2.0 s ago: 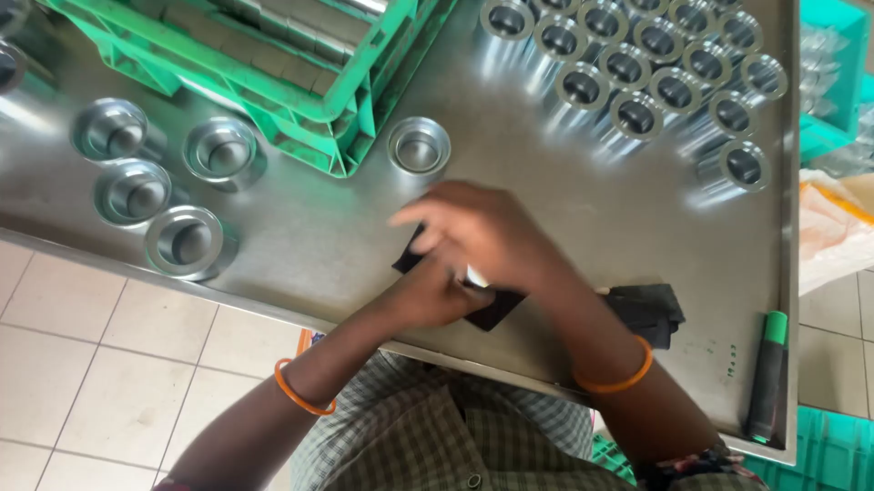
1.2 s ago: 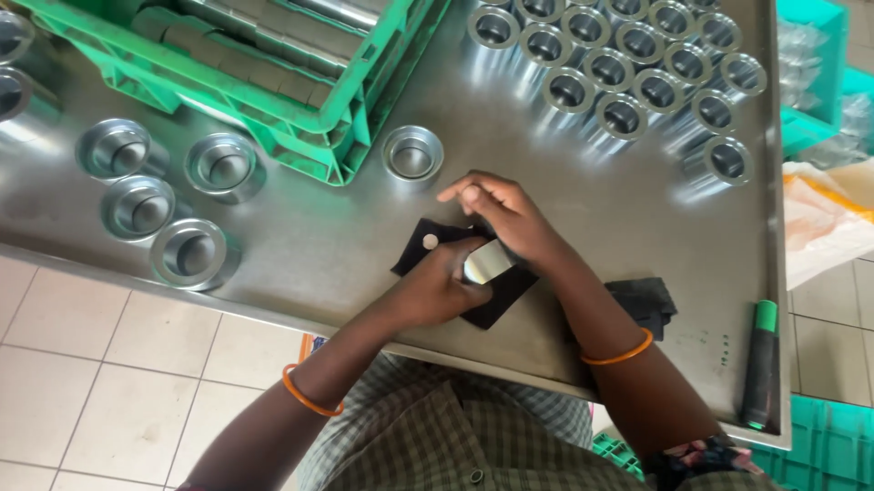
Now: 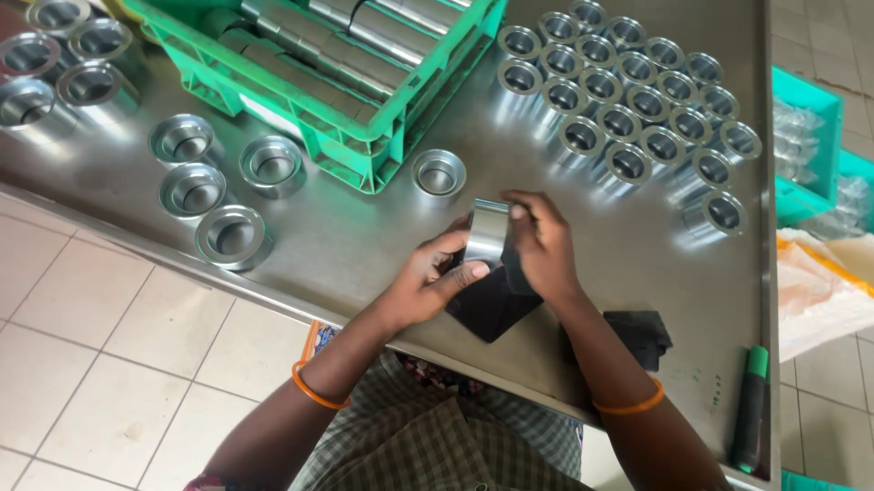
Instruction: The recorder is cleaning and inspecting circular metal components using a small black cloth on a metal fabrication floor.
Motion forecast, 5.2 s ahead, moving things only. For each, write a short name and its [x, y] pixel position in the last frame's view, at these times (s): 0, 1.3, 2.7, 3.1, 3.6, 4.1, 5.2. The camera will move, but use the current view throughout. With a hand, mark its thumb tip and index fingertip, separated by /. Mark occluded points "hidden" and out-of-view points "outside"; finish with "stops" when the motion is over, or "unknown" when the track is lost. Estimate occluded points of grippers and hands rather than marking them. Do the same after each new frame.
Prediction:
shiny steel ring: [488, 233] [490, 233] [460, 230] [441, 237] [431, 251] [431, 253] [422, 242]
shiny steel ring: [624, 168] [624, 168] [624, 168] [624, 168] [624, 168] [624, 168] [620, 197]
left hand: [482, 272]/[492, 245] [481, 260]/[489, 243] [415, 198]/[458, 209] [388, 197]/[461, 189] [420, 200]/[466, 188] [411, 202]/[452, 188] [454, 258]/[448, 189]
right hand: [513, 211]/[501, 194] [495, 249]/[489, 216] [483, 260]/[480, 206] [468, 285]/[466, 257] [412, 327]/[410, 264] [559, 220]/[524, 217] [582, 222]/[612, 201]

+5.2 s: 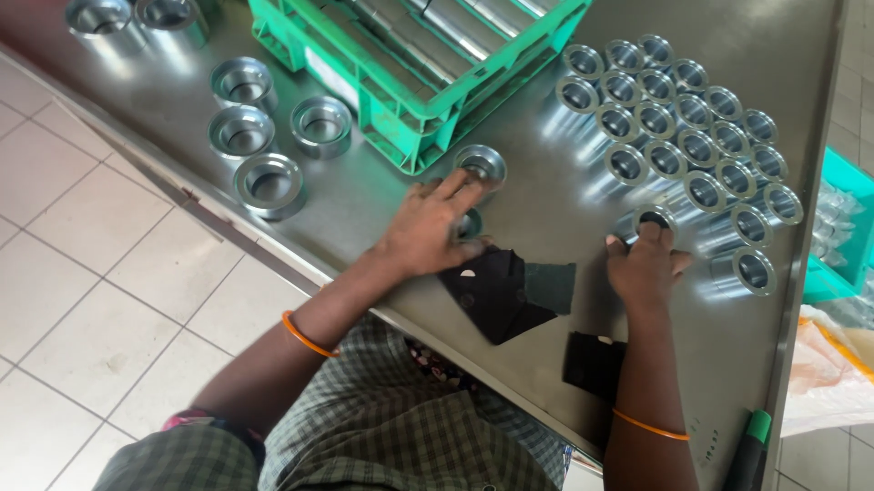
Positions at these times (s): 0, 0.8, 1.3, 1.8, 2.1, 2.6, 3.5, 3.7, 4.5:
shiny steel ring: [462, 222] [453, 181] stops
shiny steel ring: [650, 226] [540, 258] [532, 253] [527, 258] [522, 251] [491, 231] [473, 226] [476, 246] [514, 235]
left hand: [484, 248]/[494, 178] [528, 283]/[534, 269] [520, 299]/[529, 270] [520, 299]/[531, 264] [515, 282]/[524, 264] [455, 196]/[477, 220] [437, 181]/[498, 186] [462, 197]/[502, 191] [532, 245]/[541, 141]
right hand: [607, 244]/[640, 229] [541, 245]/[537, 212] [544, 255]/[535, 217] [549, 250]/[537, 208] [547, 249]/[535, 218] [535, 232]/[516, 206] [493, 273]/[494, 248] [494, 269]/[497, 226] [592, 194]/[594, 184]

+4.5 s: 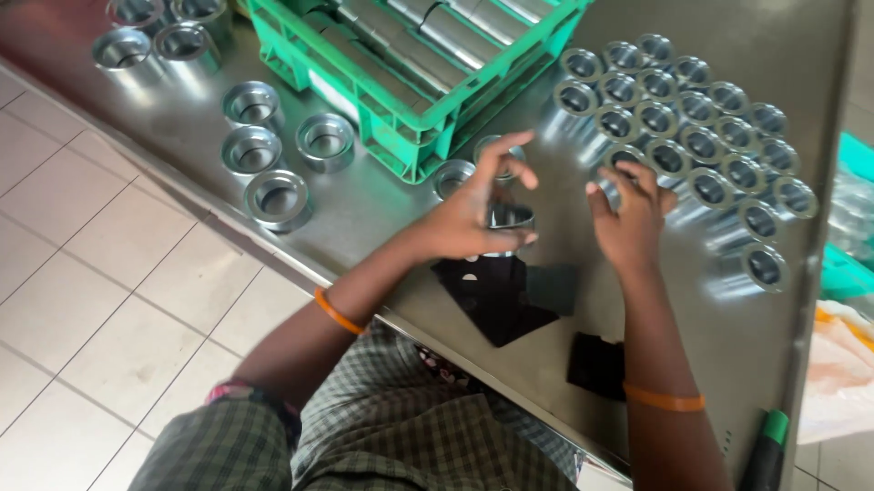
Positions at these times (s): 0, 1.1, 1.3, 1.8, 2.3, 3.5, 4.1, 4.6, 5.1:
shiny steel ring: [507, 229] [489, 142] stops
shiny steel ring: [621, 168] [529, 241] [523, 240] [516, 244] [496, 233] [477, 240] [226, 252] [181, 263] [200, 205]
left hand: [527, 239]/[531, 134] [515, 291]/[523, 260] [516, 294]/[524, 259] [513, 302]/[520, 258] [514, 294]/[516, 241] [491, 295]/[505, 257] [340, 282]/[332, 219] [336, 300]/[325, 217] [311, 244]/[306, 163]
right hand: [591, 186]/[593, 176] [515, 248]/[509, 217] [545, 234]/[532, 200] [518, 251]/[508, 219] [509, 256]/[488, 244] [506, 263]/[494, 225] [474, 272]/[467, 255] [458, 281]/[459, 278] [447, 287]/[442, 270]

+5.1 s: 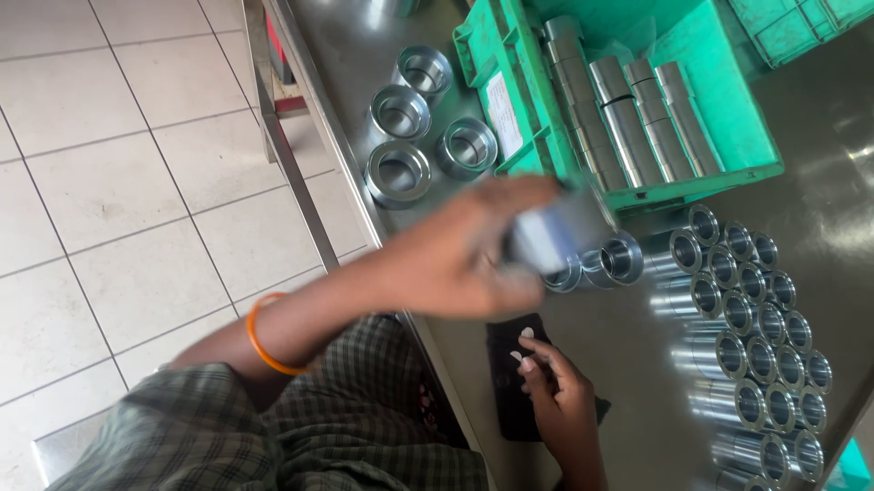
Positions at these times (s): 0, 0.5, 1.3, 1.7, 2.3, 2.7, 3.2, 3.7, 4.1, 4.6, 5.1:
shiny steel ring: [561, 229] [344, 32] [372, 23] [388, 17] stops
shiny steel ring: [679, 254] [679, 254] [694, 323] [637, 375] [657, 393] [650, 391] [641, 388] [609, 354] [608, 359] [608, 345] [602, 373]
left hand: [529, 283]/[570, 215] [352, 55]/[349, 27] [419, 15]/outside [598, 349]/[594, 322] [592, 416]/[612, 393] [582, 421]/[607, 386] [578, 417]/[604, 379] [571, 312]/[586, 333] [563, 306]/[580, 335] [563, 299]/[582, 314] [559, 291]/[608, 328]
right hand: [525, 360]/[523, 339] [521, 358]/[519, 342] [648, 320]/[684, 315] [625, 384]/[638, 351] [644, 386]/[648, 347] [614, 375]/[631, 347] [618, 378]/[635, 340] [589, 372]/[598, 330] [631, 369]/[604, 331] [580, 374]/[618, 335] [556, 408]/[578, 348]

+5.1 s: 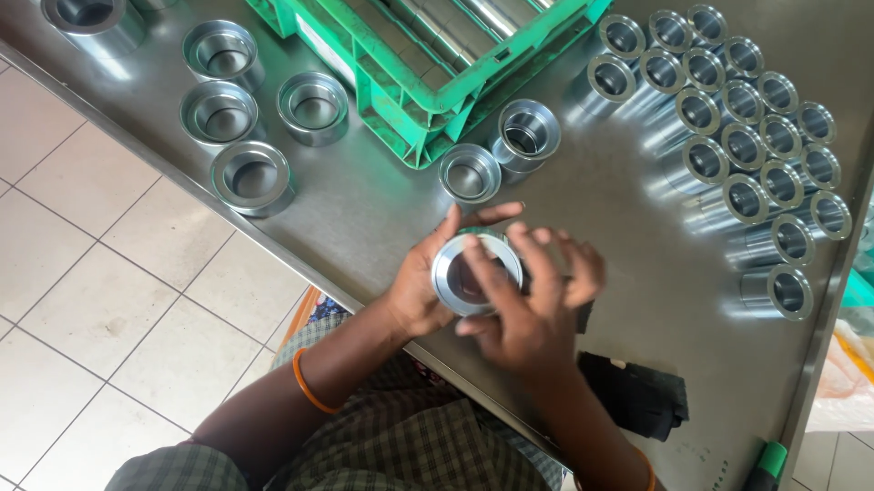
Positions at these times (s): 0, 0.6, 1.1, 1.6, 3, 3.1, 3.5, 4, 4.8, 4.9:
shiny steel ring: [516, 151] [516, 151] [516, 151] [516, 151] [605, 150] [616, 88] hidden hidden hidden hidden
shiny steel ring: [527, 131] [527, 131] [527, 131] [527, 131] [646, 149] [665, 80] outside outside hidden hidden
shiny steel ring: [477, 271] [465, 263] [462, 256] [461, 263] outside outside outside hidden hidden hidden
shiny steel ring: [606, 82] [606, 82] [606, 82] [606, 82] [606, 82] [606, 82] [606, 82] [585, 101] [565, 117] [554, 159]
left hand: [439, 200]/[508, 208] [438, 206]/[486, 184] [434, 205]/[474, 188] [450, 262]/[454, 123] outside outside outside outside [549, 161]/[561, 142] [519, 184]/[521, 164]
right hand: [464, 325]/[475, 249] [484, 379]/[475, 307] [501, 331]/[495, 272] [472, 337]/[466, 296] [599, 198]/[608, 179] [610, 134]/[622, 114] outside outside [545, 161]/[573, 118] [570, 169]/[561, 155]

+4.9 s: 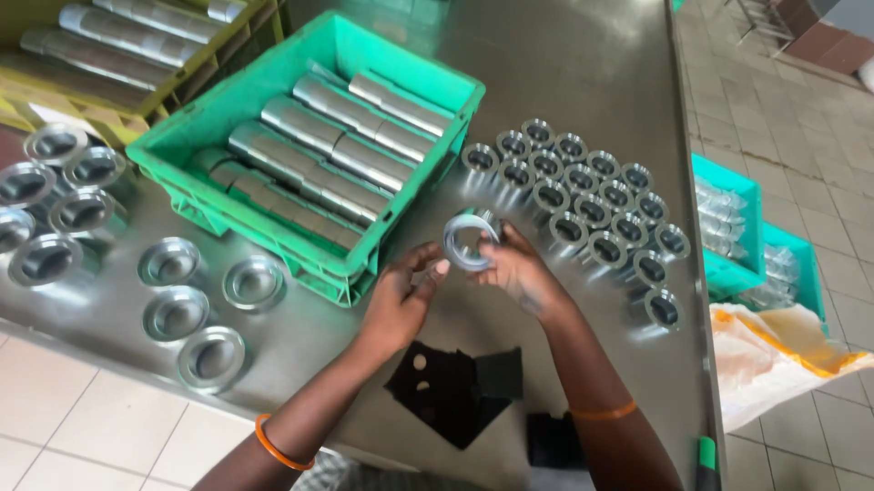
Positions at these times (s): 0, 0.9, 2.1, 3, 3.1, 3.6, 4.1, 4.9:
shiny steel ring: [471, 240] [502, 320] [464, 315] [453, 322] [450, 331] [442, 346] [430, 347] [366, 397]
left hand: [449, 271]/[446, 253] [504, 363]/[502, 333] [417, 293]/[454, 298] [392, 296]/[447, 273] [389, 295]/[453, 274] [419, 298]/[451, 275] [400, 300]/[432, 273] [350, 317]/[397, 306]
right hand: [489, 240]/[478, 230] [510, 312]/[489, 289] [483, 334]/[472, 280] [470, 363]/[459, 340] [480, 367]/[473, 347] [443, 429]/[422, 367] [498, 404]/[468, 352] [502, 346]/[478, 326]

